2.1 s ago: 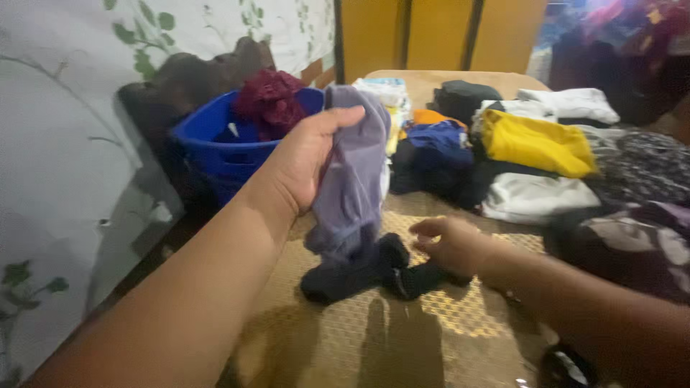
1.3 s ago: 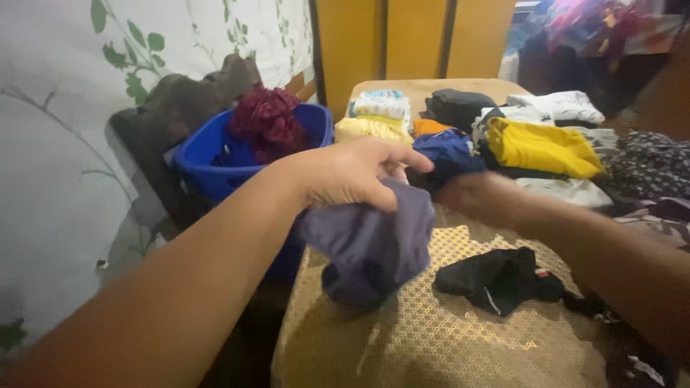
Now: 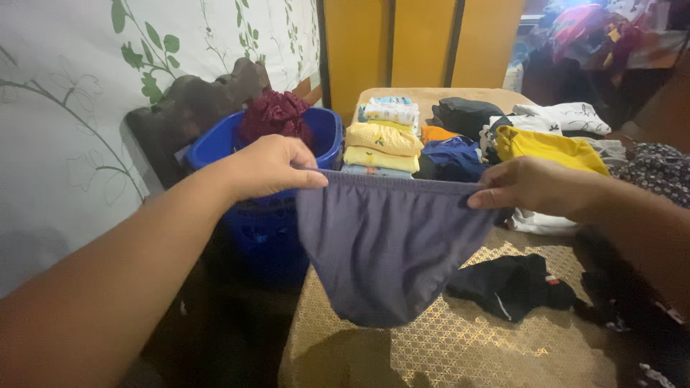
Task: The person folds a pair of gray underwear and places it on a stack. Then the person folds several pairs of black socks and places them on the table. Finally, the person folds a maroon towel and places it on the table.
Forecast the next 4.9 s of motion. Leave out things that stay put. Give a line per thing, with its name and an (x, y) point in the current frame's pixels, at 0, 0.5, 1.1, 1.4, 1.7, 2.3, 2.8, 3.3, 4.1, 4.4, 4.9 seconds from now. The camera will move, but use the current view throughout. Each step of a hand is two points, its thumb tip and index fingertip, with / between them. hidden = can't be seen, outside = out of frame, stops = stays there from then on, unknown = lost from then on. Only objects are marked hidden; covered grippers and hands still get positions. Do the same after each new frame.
gray underwear: (388, 242) (389, 248) (433, 218) (416, 198) (379, 250) (412, 255) (416, 232) (416, 197) (351, 241) (423, 275) (447, 195)
left hand: (324, 184)/(311, 175) (319, 246)/(334, 236) (406, 176)/(425, 141) (361, 216)/(376, 215) (323, 165)/(336, 154) (383, 193)/(416, 165) (370, 153)/(400, 157) (348, 182)/(341, 172) (395, 180)/(405, 171) (413, 197)/(415, 158) (415, 266)/(418, 234)
right hand: (474, 200)/(484, 204) (453, 232)/(464, 231) (427, 255)/(404, 262) (469, 162)/(452, 161) (435, 277)/(428, 280) (407, 170)/(390, 202) (481, 90)/(471, 120) (476, 179)/(496, 177) (382, 183)/(399, 171) (425, 140)/(428, 145) (485, 106)/(489, 114)

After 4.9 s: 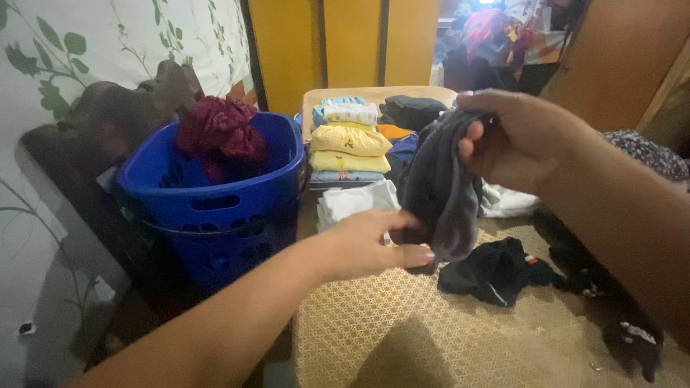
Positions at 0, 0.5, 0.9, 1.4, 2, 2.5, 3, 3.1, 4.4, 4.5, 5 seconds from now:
gray underwear: (442, 189) (399, 196) (403, 292) (396, 300) (398, 310) (406, 301) (399, 306) (398, 299) (377, 216) (381, 224) (396, 213)
left hand: (422, 262)/(413, 230) (332, 191)/(332, 179) (323, 349)/(327, 342) (335, 308)/(324, 291) (382, 279)/(392, 261) (383, 346)/(373, 316) (376, 354)/(377, 332) (374, 338)/(375, 320) (372, 215)/(369, 206) (378, 226)/(371, 210) (387, 176)/(386, 183)
right hand: (470, 100)/(474, 107) (488, 142)/(488, 138) (488, 325)/(493, 321) (449, 288)/(456, 285) (455, 355)/(438, 333) (436, 321)/(430, 312) (425, 351)/(414, 312) (436, 335)/(423, 311) (413, 242)/(391, 223) (420, 217)/(403, 196) (406, 191)/(384, 190)

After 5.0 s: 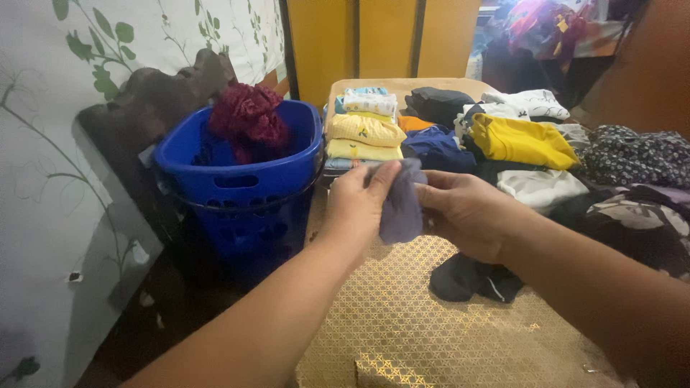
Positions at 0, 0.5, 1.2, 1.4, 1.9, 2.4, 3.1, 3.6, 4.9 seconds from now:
gray underwear: (399, 203) (410, 164) (431, 182) (437, 178) (451, 146) (508, 148) (490, 153) (472, 141) (476, 140)
black sock with red and white logo: (500, 285) (500, 285) (500, 285) (500, 285) (500, 285) (500, 285) (500, 285) (500, 285) (533, 207)
left hand: (391, 166)/(393, 173) (391, 165)/(388, 151) (414, 187)/(420, 193) (424, 169)/(448, 163) (421, 100)/(430, 103) (491, 139)/(457, 131) (461, 138)/(467, 148) (478, 118)/(471, 124) (527, 203)/(536, 203)
right hand: (408, 181)/(389, 180) (414, 171)/(414, 163) (444, 155)/(457, 147) (448, 143)/(457, 129) (499, 118)/(455, 120) (535, 115)/(529, 103) (513, 123)/(502, 105) (503, 240)/(505, 235) (578, 217)/(568, 187)

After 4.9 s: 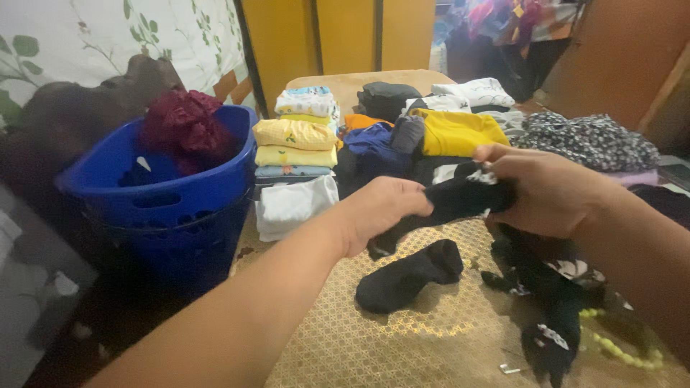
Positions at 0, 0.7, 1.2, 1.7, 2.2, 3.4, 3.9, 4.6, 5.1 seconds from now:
black sock with red and white logo: (447, 203) (494, 236) (468, 202) (527, 172) (468, 191) (450, 211) (407, 221) (372, 209) (348, 182)
left hand: (426, 203)/(438, 202) (511, 173)/(522, 172) (470, 178)/(474, 162) (546, 204)/(529, 187) (458, 185)/(439, 184) (408, 192)/(408, 194) (376, 190)/(366, 211) (322, 199)/(320, 198) (298, 140)/(301, 138)
right hand: (487, 211)/(474, 181) (529, 188)/(515, 176) (488, 230)/(484, 199) (520, 151)/(507, 150) (475, 179)/(485, 167) (454, 240)/(424, 211) (402, 207)/(414, 251) (390, 248)/(368, 216) (358, 208)/(347, 197)

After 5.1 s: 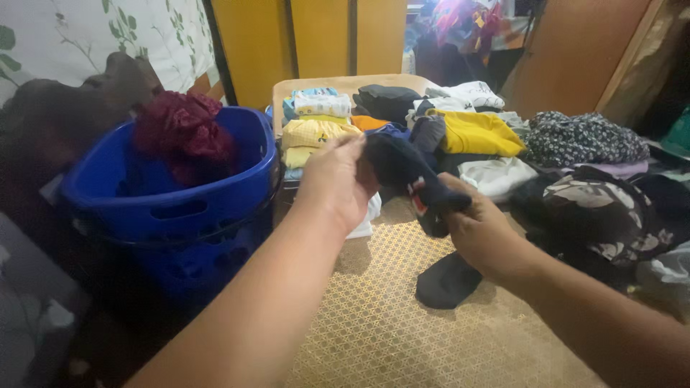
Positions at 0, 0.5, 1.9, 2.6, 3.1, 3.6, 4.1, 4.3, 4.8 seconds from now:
black sock with red and white logo: (408, 178) (416, 184) (449, 198) (515, 182) (536, 144) (515, 183) (527, 167) (509, 181) (516, 193)
left hand: (361, 137)/(363, 135) (391, 149)/(390, 150) (453, 235)/(442, 222) (509, 217)/(504, 220) (493, 107)/(482, 106) (519, 151)/(516, 143) (510, 168)/(508, 160) (498, 163)/(497, 155) (507, 157)/(496, 167)
right hand: (428, 201)/(412, 192) (413, 166)/(421, 168) (461, 113)/(448, 126) (545, 98)/(528, 106) (578, 123)/(559, 122) (537, 122)/(513, 144) (526, 124)/(516, 135) (514, 137)/(501, 146) (522, 138)/(493, 160)

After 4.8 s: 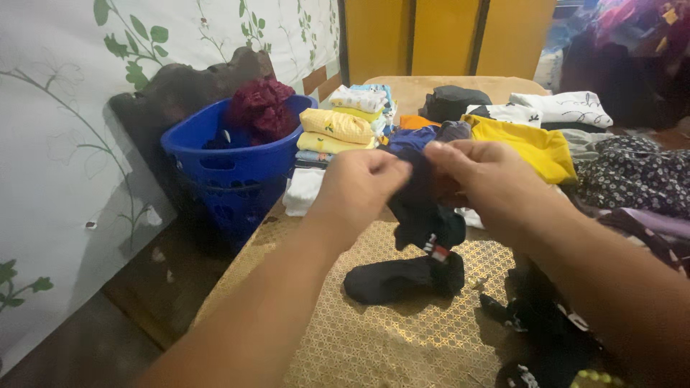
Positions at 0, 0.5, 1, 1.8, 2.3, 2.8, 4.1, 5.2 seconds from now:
black sock with red and white logo: (423, 205) (377, 187) (392, 235) (508, 310) (422, 226) (389, 212) (365, 212) (366, 204)
black sock with red and white logo: (502, 313) (502, 313) (502, 313) (491, 288) (417, 236) (385, 233) (353, 234) (363, 220)
left hand: (406, 164)/(409, 175) (298, 159)/(317, 161) (344, 203)/(338, 186) (408, 234)/(410, 217) (410, 202)/(407, 195) (382, 196)/(376, 188) (362, 184)/(363, 176) (357, 208)/(354, 181)
right hand: (434, 149)/(420, 169) (441, 178)/(440, 193) (427, 188)/(422, 197) (487, 295)/(492, 290) (445, 211)/(434, 206) (403, 187)/(398, 199) (380, 206)/(387, 196) (374, 225)/(383, 202)

